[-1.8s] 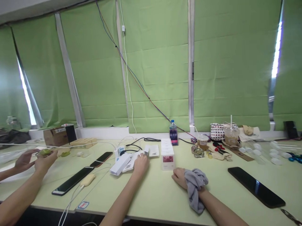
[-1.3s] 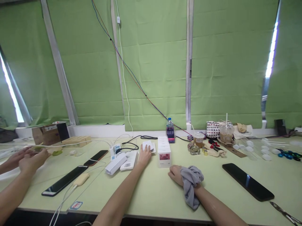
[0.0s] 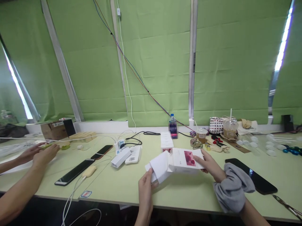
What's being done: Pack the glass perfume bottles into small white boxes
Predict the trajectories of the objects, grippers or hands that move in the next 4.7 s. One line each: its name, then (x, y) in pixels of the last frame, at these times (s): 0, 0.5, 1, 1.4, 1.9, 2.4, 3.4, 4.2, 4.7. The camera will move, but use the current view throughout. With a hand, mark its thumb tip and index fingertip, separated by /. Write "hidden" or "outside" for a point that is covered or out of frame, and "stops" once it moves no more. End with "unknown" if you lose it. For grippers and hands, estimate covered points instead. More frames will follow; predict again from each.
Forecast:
small white carton with pink flower print: (185, 159) (189, 169) (189, 169) (183, 172) (189, 169) (170, 170) (187, 182) (184, 171) (185, 165)
plain white cardboard box liner: (159, 167) (158, 160) (180, 181) (202, 177) (216, 174) (208, 177) (213, 167) stops
left hand: (154, 169)/(157, 169) (152, 170)/(151, 165) (173, 176)/(174, 174) (179, 174)/(178, 168) (188, 185)/(180, 158) (168, 185)/(165, 161) (183, 190)/(188, 176) (177, 173)/(178, 157) (171, 174)/(178, 162)

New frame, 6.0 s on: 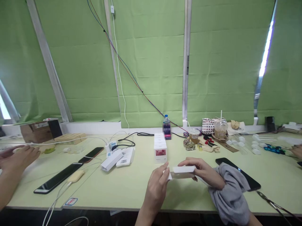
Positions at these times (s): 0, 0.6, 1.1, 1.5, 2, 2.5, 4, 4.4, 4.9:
small white carton with pink flower print: (183, 172) (178, 170) (174, 172) (166, 167) (177, 178) (174, 179) (163, 176) (164, 177) (166, 176)
left hand: (165, 178)/(171, 172) (163, 176)/(167, 163) (164, 172)/(165, 158) (163, 177)/(173, 168) (176, 190)/(178, 176) (171, 196)/(164, 162) (162, 188)/(161, 170) (162, 194)/(161, 170) (165, 198)/(165, 170)
right hand: (185, 169)/(178, 168) (189, 167)/(182, 169) (185, 163)/(179, 165) (192, 160)/(189, 155) (189, 176)/(184, 166) (183, 194)/(174, 166) (189, 173)/(185, 168) (193, 172)/(188, 163) (176, 187)/(167, 175)

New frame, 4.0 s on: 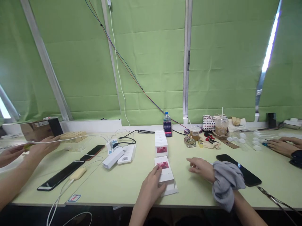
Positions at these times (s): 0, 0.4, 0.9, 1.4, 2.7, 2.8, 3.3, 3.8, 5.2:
small white carton with pink flower print: (164, 173) (165, 173) (167, 172) (169, 173) (173, 168) (172, 168) (171, 168) (168, 170) (163, 171)
left hand: (164, 184)/(162, 167) (163, 190)/(162, 167) (167, 194)/(166, 166) (167, 187)/(168, 167) (175, 182)/(169, 157) (174, 180)/(168, 158) (172, 178)/(166, 158) (168, 177)/(166, 161) (168, 175)/(167, 165)
right hand: (190, 170)/(185, 165) (194, 168)/(189, 160) (177, 183)/(168, 171) (177, 175)/(168, 167) (179, 170)/(173, 161) (178, 170)/(172, 166) (175, 167)/(171, 150) (173, 167)/(170, 149) (172, 171)/(163, 155)

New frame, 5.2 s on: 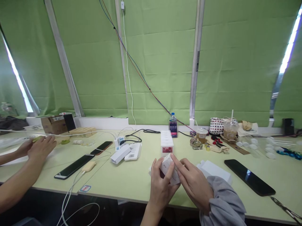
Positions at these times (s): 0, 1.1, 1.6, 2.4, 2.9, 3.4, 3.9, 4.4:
small white carton with pink flower print: (170, 169) (170, 169) (169, 169) (168, 167) (173, 169) (177, 172) (184, 168) (184, 168)
left hand: (174, 174)/(174, 164) (176, 174)/(168, 158) (175, 175)/(169, 160) (169, 172)/(169, 159) (191, 186)/(196, 182) (199, 197)/(203, 191) (168, 172)/(171, 161) (178, 174)/(175, 160)
right hand: (179, 171)/(171, 154) (181, 173)/(171, 160) (180, 174)/(170, 160) (177, 176)/(170, 162) (185, 159)/(181, 162) (182, 169)/(185, 171) (188, 165)/(187, 162) (189, 167)/(188, 165)

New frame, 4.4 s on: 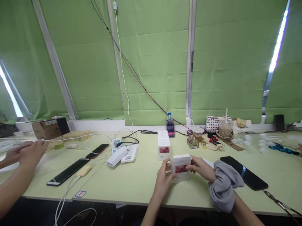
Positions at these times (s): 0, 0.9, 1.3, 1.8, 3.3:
small white carton with pink flower print: (181, 168) (180, 167) (177, 169) (177, 169) (174, 169)
left hand: (175, 174)/(172, 160) (185, 182)/(178, 169) (173, 173)/(168, 159) (173, 172)/(168, 157) (167, 167)/(166, 155)

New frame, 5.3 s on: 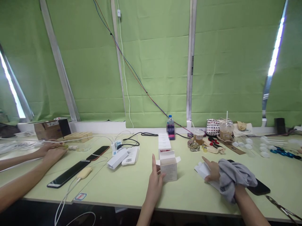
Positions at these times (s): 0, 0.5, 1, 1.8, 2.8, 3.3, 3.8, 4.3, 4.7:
plain white cardboard box liner: (206, 174) (201, 165) (200, 172) (195, 178) (195, 180) (192, 175) (193, 176) (191, 175) (196, 160)
left hand: (163, 170)/(151, 156) (162, 173)/(155, 162) (205, 188)/(187, 160) (195, 186)/(194, 172) (183, 181)/(193, 179) (181, 174)/(189, 172) (181, 173)/(191, 172) (179, 170)/(188, 171) (173, 177)/(175, 176)
right hand: (206, 177)/(202, 161) (200, 167)/(196, 148) (209, 179)/(192, 154) (203, 166)/(190, 155) (198, 163)/(203, 172) (197, 162)/(196, 169) (199, 166)/(194, 168) (195, 166)/(194, 171) (202, 154)/(200, 157)

